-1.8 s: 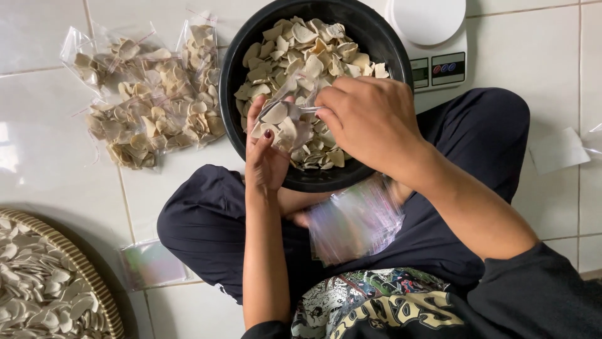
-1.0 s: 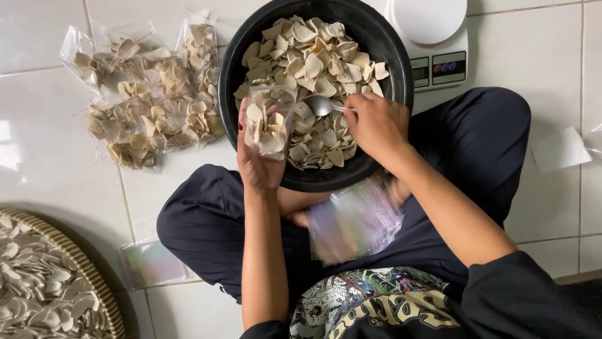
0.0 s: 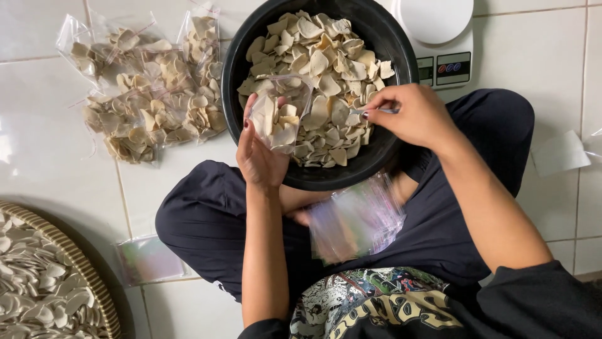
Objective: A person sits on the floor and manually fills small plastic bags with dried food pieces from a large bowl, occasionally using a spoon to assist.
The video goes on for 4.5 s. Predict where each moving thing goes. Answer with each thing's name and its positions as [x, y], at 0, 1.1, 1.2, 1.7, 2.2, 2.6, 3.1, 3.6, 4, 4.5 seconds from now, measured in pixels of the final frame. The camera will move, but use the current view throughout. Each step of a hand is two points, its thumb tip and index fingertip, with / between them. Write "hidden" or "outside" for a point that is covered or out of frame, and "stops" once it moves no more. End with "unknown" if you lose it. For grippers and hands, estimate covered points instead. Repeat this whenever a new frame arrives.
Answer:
metal spoon: [359, 112] [369, 89] [358, 109] [340, 111] stops
small clear plastic bag of dried chips: [278, 117] [260, 129] [251, 139] [274, 126] [300, 109] [459, 5] [441, 11] [438, 18] stops
left hand: [246, 120]/[252, 94] [222, 134]/[241, 89] [227, 141]/[243, 98] [236, 128]/[249, 96] [252, 123]/[251, 88] [249, 123]/[260, 91] [247, 123]/[260, 93] [247, 124]/[260, 95] stops
right hand: [366, 119]/[368, 113] [384, 96]/[387, 92] [371, 114]/[374, 111] [297, 169]/[319, 94] [320, 125]/[322, 120] [500, 8]/[495, 7] [448, 34]/[454, 15] [465, 44]/[457, 39] [480, 46]/[469, 47] [472, 45]/[460, 45]

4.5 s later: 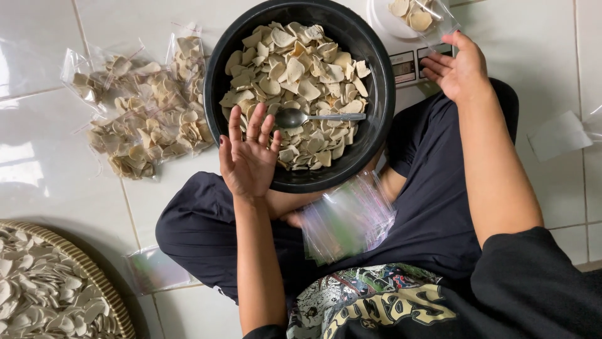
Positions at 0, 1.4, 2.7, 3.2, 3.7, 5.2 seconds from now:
small clear plastic bag of dried chips: [417, 13] [284, 120] [281, 122] [280, 120] [275, 123] [419, 24]
left hand: [224, 138]/[238, 108] [256, 135]/[254, 110] [296, 130]/[261, 109] [297, 135]/[265, 106] [292, 129]/[259, 113] [301, 145]/[305, 137]
right hand: [454, 37]/[443, 38] [340, 98]/[315, 100] [345, 110]/[345, 101] [344, 110]/[345, 103] [343, 108]/[344, 102] [426, 28]/[428, 31]

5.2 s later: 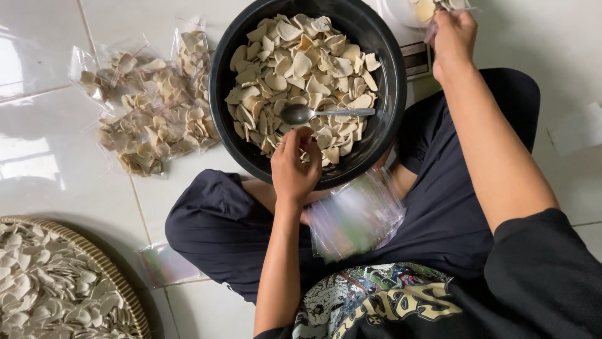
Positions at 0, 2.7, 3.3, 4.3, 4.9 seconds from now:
small clear plastic bag of dried chips: [433, 11] [471, 66] [324, 203] [150, 151] [163, 148]
right hand: [442, 16]/[443, 20] [484, 80]/[487, 76] [347, 218]/[345, 215] [355, 121]/[352, 120] [357, 121]/[353, 121]

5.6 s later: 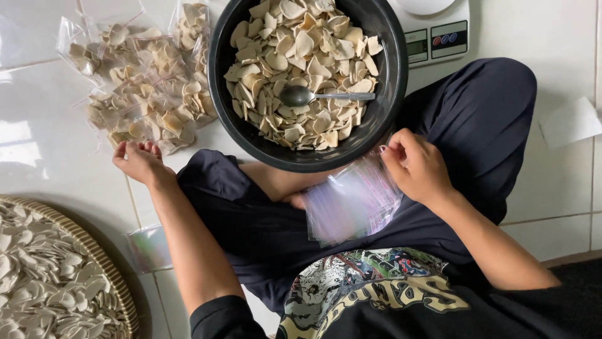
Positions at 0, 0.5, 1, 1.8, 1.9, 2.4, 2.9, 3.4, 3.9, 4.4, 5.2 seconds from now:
small clear plastic zip bag: hidden [360, 193] [339, 172] [319, 100] [319, 101] [319, 104] [315, 104] stops
left hand: [133, 144]/[125, 144] [135, 148]/[125, 147] [155, 126]/[146, 115] [294, 99]/[287, 87] [292, 99]/[292, 98] [293, 101]/[285, 108] [293, 101]/[283, 110] [276, 103]/[268, 90] [275, 99]/[279, 89] [276, 101]/[282, 94] [298, 107]/[282, 86]
right hand: [383, 151]/[394, 152] [376, 168]/[379, 164] [377, 143]/[369, 143] [351, 80]/[351, 71] [351, 80]/[352, 72] [349, 81]/[350, 75] [349, 83]/[351, 78] [354, 82]/[365, 74] [347, 90]/[339, 90] [331, 100]/[338, 93] [330, 100]/[329, 90]

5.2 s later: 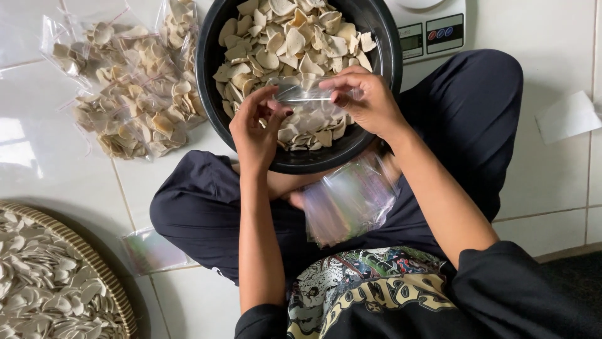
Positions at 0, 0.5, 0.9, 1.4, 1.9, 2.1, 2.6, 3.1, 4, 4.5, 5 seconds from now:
metal spoon: [317, 97] [317, 97] [319, 93] [343, 59] [330, 4] [336, 25] [352, 75] [354, 87] [358, 54] [354, 15] [335, 87]
small clear plastic zip bag: [309, 105] [305, 105] [284, 81] [280, 74] [277, 69] [278, 68] [278, 71] [285, 74] [287, 85] [272, 77] [262, 77]
left hand: [293, 107]/[276, 86] [285, 101]/[285, 98] [255, 98]/[255, 90] [247, 95]/[247, 87] [246, 94]/[247, 86] [246, 94]/[248, 86] [247, 95]/[249, 88] [253, 94]/[255, 85] [252, 94]/[253, 84] [233, 98]/[232, 85] [227, 99]/[228, 87]
right hand: [326, 99]/[325, 89] [327, 99]/[326, 91] [330, 100]/[330, 85] [360, 59]/[355, 55] [361, 12]/[340, 3] [361, 32]/[343, 31] [368, 68]/[349, 73] [367, 72]/[350, 82] [382, 45]/[383, 44] [387, 16]/[394, 24] [345, 85]/[345, 87]

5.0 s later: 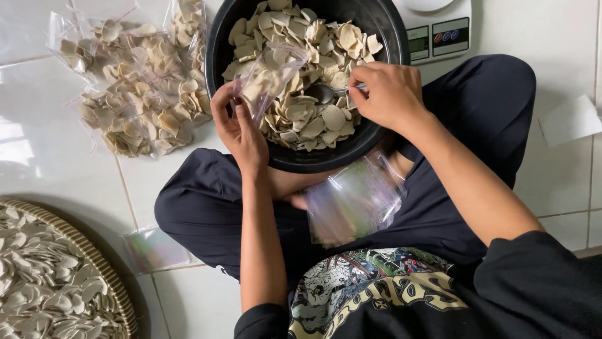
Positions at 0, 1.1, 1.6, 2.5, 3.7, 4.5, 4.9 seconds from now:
metal spoon: [342, 91] [347, 104] [379, 55] [344, 67] [327, 91] [316, 52] [358, 24]
small clear plastic zip bag: [271, 80] [274, 78] [275, 84] [252, 86] [241, 81] [266, 93] [242, 92]
left hand: [236, 102]/[237, 90] [248, 95]/[245, 85] [256, 99]/[253, 91] [223, 102]/[205, 72] [218, 107]/[214, 75] [229, 103]/[238, 74] [202, 107]/[227, 75]
right hand: [351, 89]/[351, 91] [349, 104]/[352, 100] [397, 53]/[398, 49] [354, 70]/[356, 72] [343, 94]/[342, 92] [337, 52]/[344, 54] [381, 29]/[384, 34]

